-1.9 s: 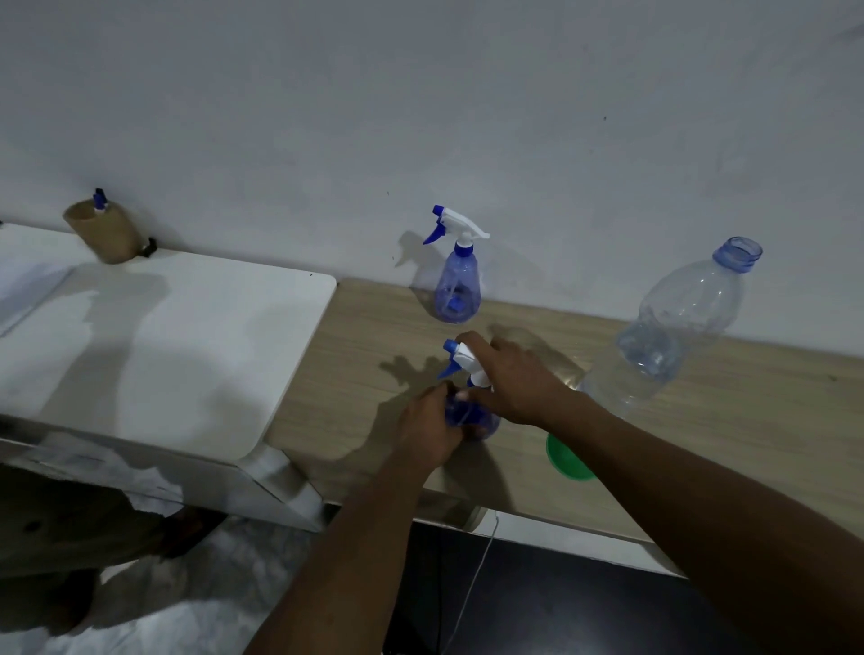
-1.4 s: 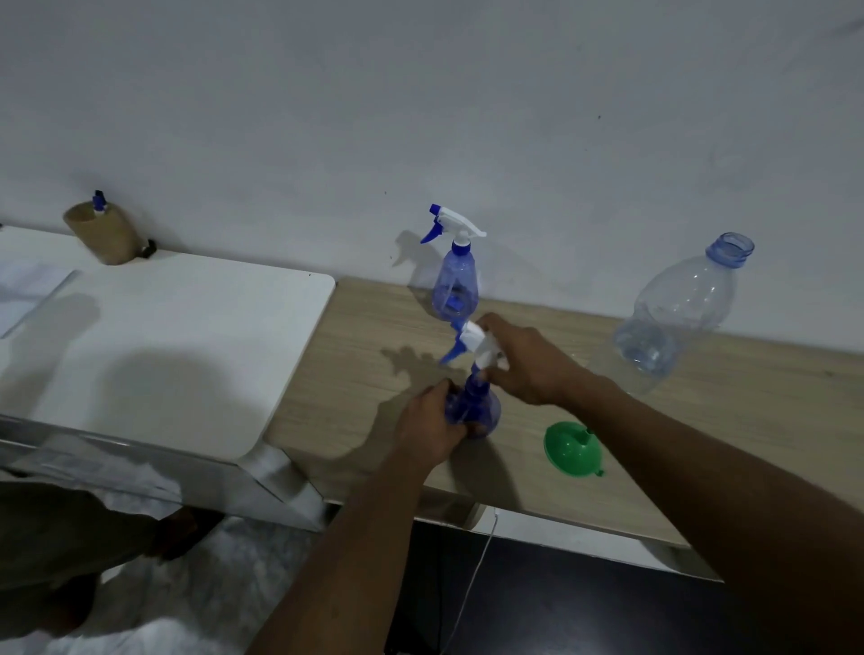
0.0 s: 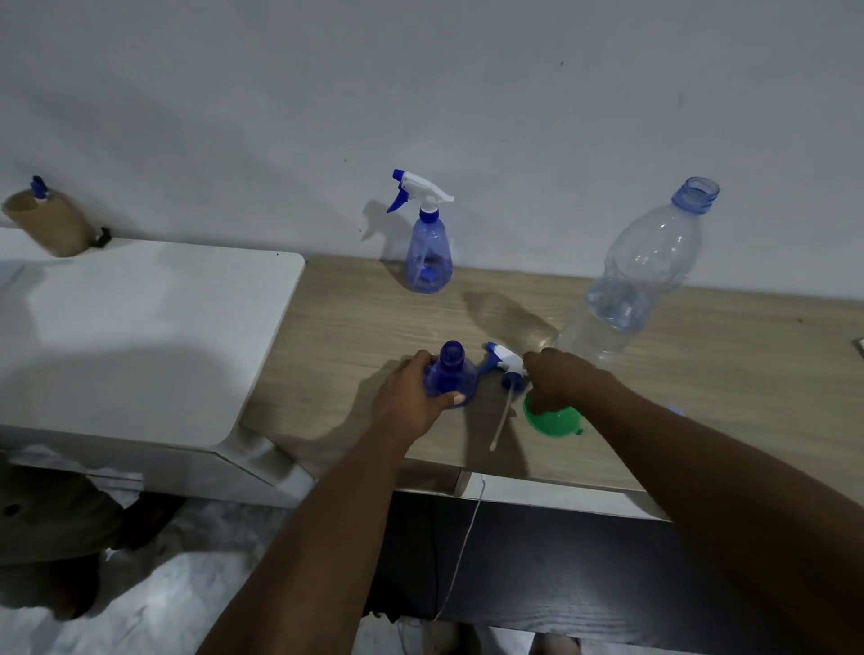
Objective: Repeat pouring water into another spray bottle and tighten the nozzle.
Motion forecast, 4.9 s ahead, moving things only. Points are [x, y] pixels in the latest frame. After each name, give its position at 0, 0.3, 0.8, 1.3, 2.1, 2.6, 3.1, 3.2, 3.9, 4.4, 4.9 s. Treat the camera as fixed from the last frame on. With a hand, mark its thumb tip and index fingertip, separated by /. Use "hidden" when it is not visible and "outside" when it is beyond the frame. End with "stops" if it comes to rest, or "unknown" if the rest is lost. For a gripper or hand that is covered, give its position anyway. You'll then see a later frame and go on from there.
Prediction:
green plastic funnel: [553, 417] [553, 419] [500, 335] [457, 307] [457, 335] stops
large clear plastic water bottle: [633, 282] [633, 282] [633, 282] [633, 282] [633, 282] [633, 282] [627, 289] [625, 289] [596, 335] [603, 347] [610, 348]
right hand: [531, 406]/[532, 371] [533, 423]/[534, 386] [482, 322]/[498, 312] [453, 325]/[486, 303] [453, 377]/[477, 315] [594, 326]/[630, 323] [595, 289]/[626, 268] [595, 288]/[621, 270] [563, 346]/[563, 293] [577, 358]/[561, 307] [583, 357]/[561, 307]

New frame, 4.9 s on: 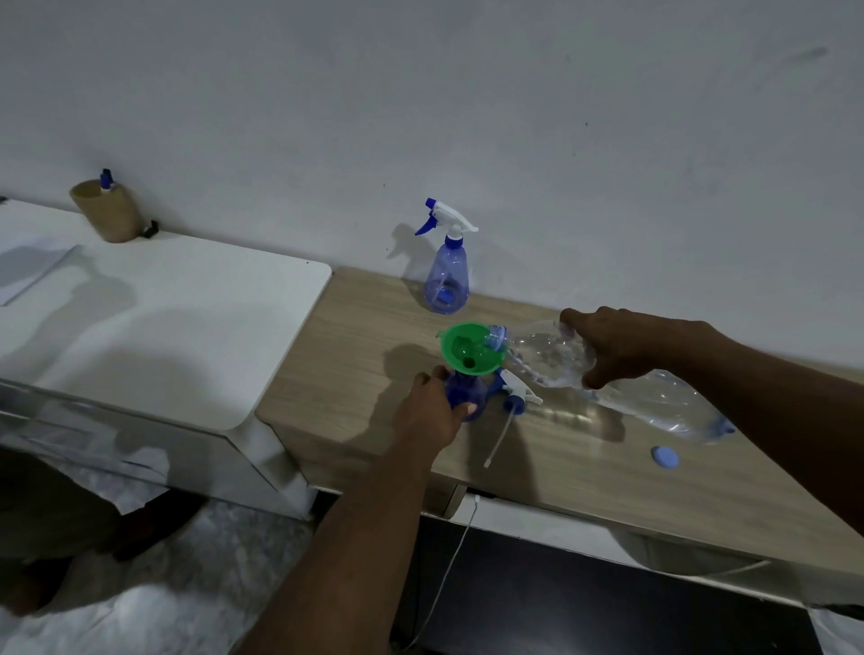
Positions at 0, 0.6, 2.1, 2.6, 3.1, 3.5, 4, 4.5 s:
green plastic funnel: [471, 348] [471, 348] [471, 348] [471, 348] [471, 348] [463, 339] [511, 349] [543, 437]
large clear plastic water bottle: [612, 378] [614, 381] [598, 338] [622, 323] stops
right hand: [585, 384]/[569, 336] [593, 383]/[574, 336] [576, 345]/[607, 304] [587, 325]/[648, 301] [472, 367]/[508, 321] [446, 365]/[457, 318] [489, 344]/[516, 319] [523, 465]/[560, 437]

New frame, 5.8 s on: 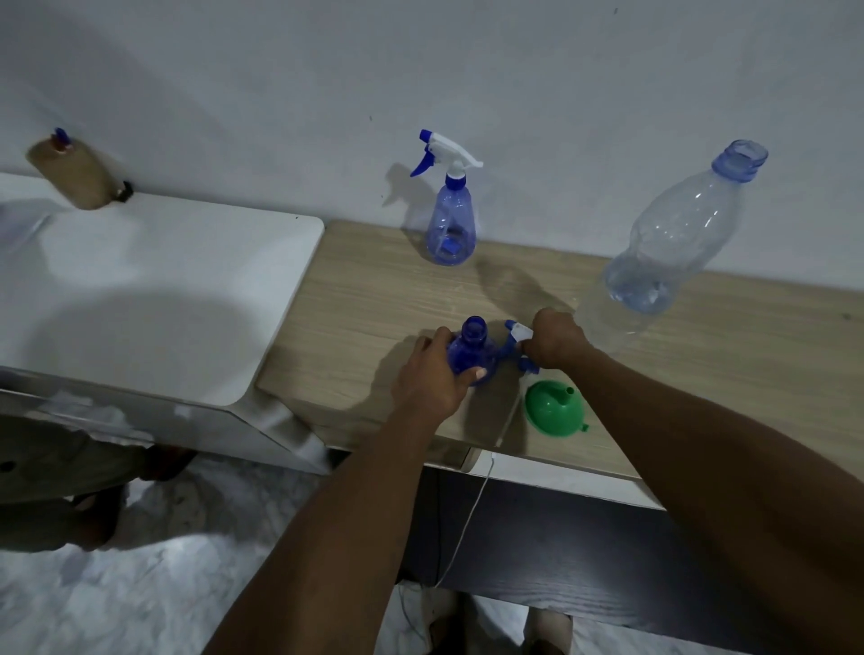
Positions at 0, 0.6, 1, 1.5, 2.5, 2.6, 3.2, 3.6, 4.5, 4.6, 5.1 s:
round dark blue spray bottle body: [473, 355] [473, 357] [474, 356] [468, 363] [470, 362] [469, 363] [470, 362] [485, 397] [503, 481] [501, 480] [488, 418]
white and blue spray nozzle with tube: [520, 336] [542, 212] [516, 196] [454, 310] [459, 303] [458, 302] [461, 301] [508, 306] [516, 376] [515, 375] [483, 316]
left hand: [480, 371]/[456, 341] [479, 372]/[455, 345] [479, 372]/[456, 344] [474, 373]/[454, 340] [469, 375]/[455, 342] [468, 376]/[455, 343] [468, 374]/[455, 343] [492, 401]/[480, 370] [498, 475]/[488, 463] [496, 474]/[485, 460] [488, 420]/[474, 396]
right hand: [523, 348]/[539, 337] [531, 224]/[547, 210] [506, 208]/[520, 189] [472, 333]/[459, 309] [464, 332]/[470, 300] [455, 338]/[472, 300] [465, 330]/[472, 307] [491, 320]/[508, 325] [498, 361]/[484, 386] [498, 360]/[483, 383] [479, 315]/[492, 338]

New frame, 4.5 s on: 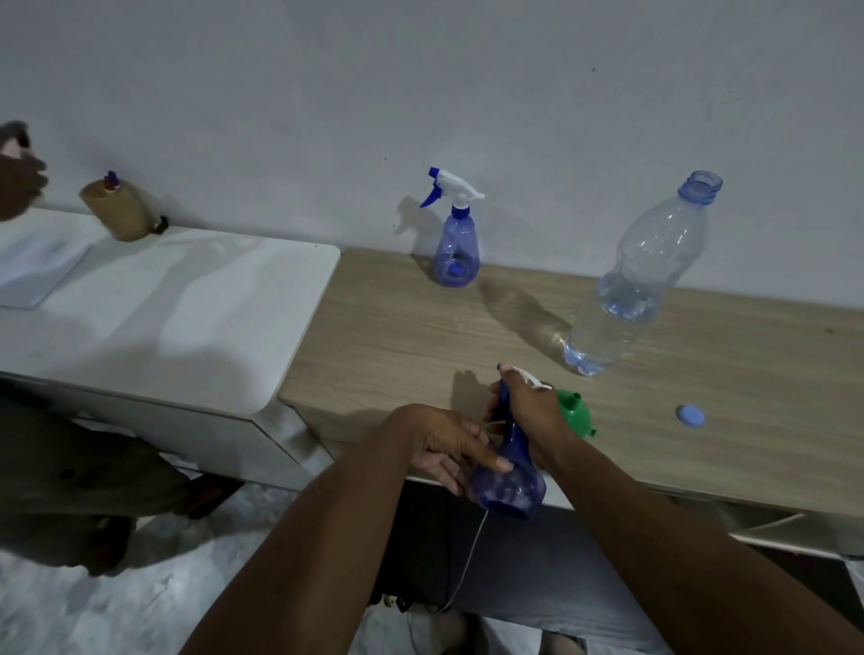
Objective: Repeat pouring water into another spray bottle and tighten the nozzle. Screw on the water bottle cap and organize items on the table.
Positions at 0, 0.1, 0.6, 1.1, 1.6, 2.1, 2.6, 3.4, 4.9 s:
round dark blue spray bottle body: [510, 482] [508, 481] [495, 422] [505, 276] [511, 283] stops
white and blue spray nozzle with tube: [520, 381] [519, 380] [489, 326] [504, 207] [511, 229] stops
large clear plastic water bottle: [641, 277] [641, 277] [641, 277] [641, 277] [641, 277] [641, 277] [641, 277] [653, 289] [689, 310]
light blue bottle cap: [690, 415] [690, 415] [690, 415] [690, 415] [690, 415] [690, 415] [690, 415] [690, 415] [752, 208]
left hand: [505, 471]/[495, 462] [503, 470]/[493, 460] [495, 420]/[481, 400] [513, 300]/[504, 265] [526, 315]/[509, 281] [523, 317]/[509, 282] [604, 290]/[575, 240] [706, 299]/[644, 240] [756, 315]/[672, 252]
right hand: [503, 367]/[490, 391] [503, 367]/[489, 389] [484, 324]/[497, 345] [510, 216]/[517, 207] [523, 236]/[524, 228] [526, 225]/[535, 200] [615, 121]/[615, 124] [708, 403]/[699, 384] [772, 209]/[752, 195]

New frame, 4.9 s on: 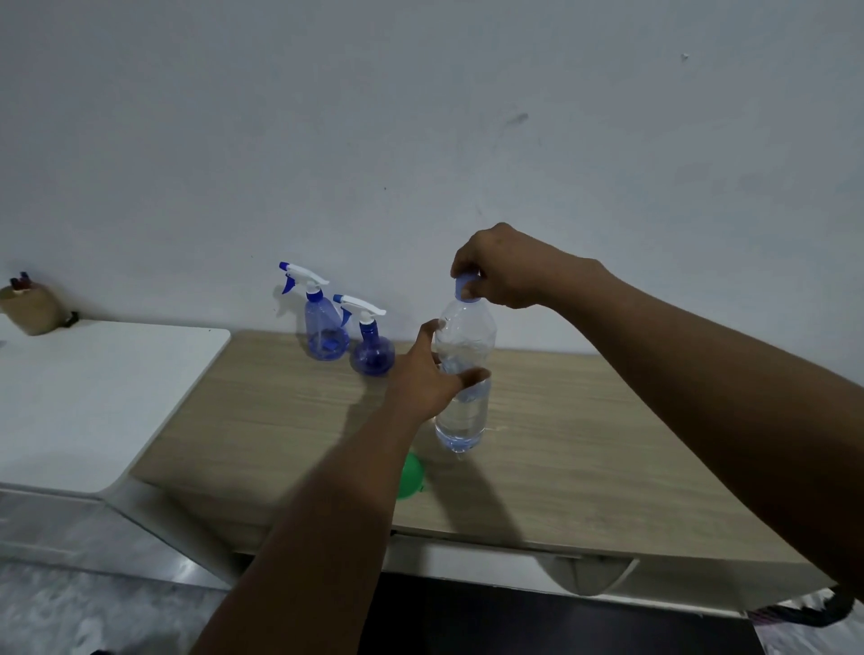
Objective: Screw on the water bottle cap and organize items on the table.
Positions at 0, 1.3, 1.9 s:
left hand: [491, 368]/[441, 321] [453, 438]/[427, 388] [413, 452]/[402, 439]
right hand: [466, 285]/[460, 276] [449, 301]/[463, 313] [450, 294]/[457, 310]

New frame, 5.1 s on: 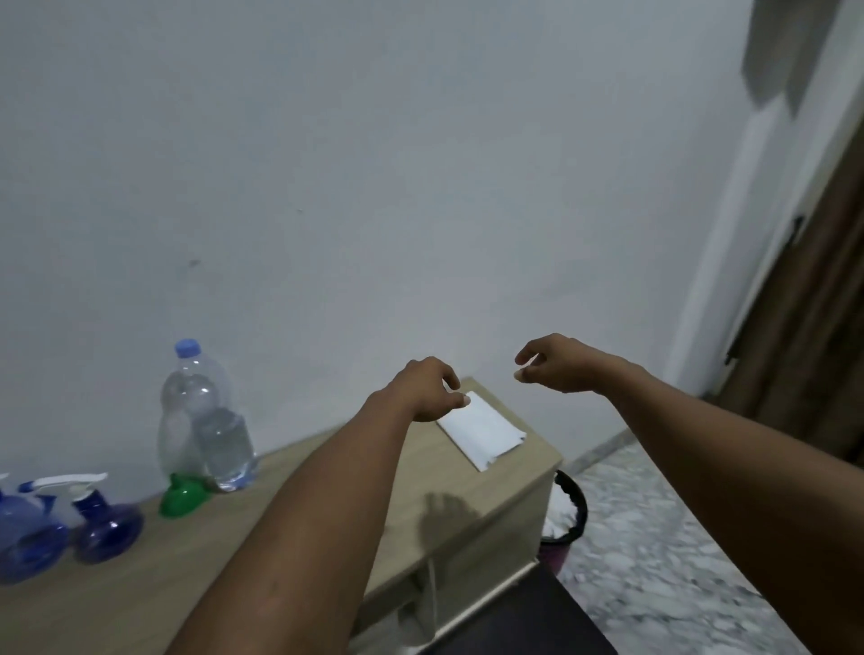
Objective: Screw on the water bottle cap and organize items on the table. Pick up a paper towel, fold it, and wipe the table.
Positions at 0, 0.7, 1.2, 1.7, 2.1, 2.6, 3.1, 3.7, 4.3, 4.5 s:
white paper towel: [479, 429] [479, 429] [479, 429] [470, 435] [467, 435] [468, 426] [465, 428] [461, 423] [454, 432] [454, 434]
left hand: [468, 401]/[457, 390] [485, 443]/[469, 441] [471, 436]/[449, 453] [474, 446]/[470, 460] [475, 447]/[476, 452] [473, 428]/[472, 432] [471, 433]/[469, 438] [460, 420]/[457, 428] [452, 430]/[450, 437] [453, 432]/[449, 437]
right hand: [514, 374]/[518, 365] [539, 420]/[541, 419] [516, 420]/[508, 421] [513, 429]/[503, 429] [511, 431]/[502, 431] [505, 445]/[500, 433] [496, 441]/[500, 431] [496, 443]/[489, 422] [492, 443]/[487, 429] [496, 438]/[493, 423]

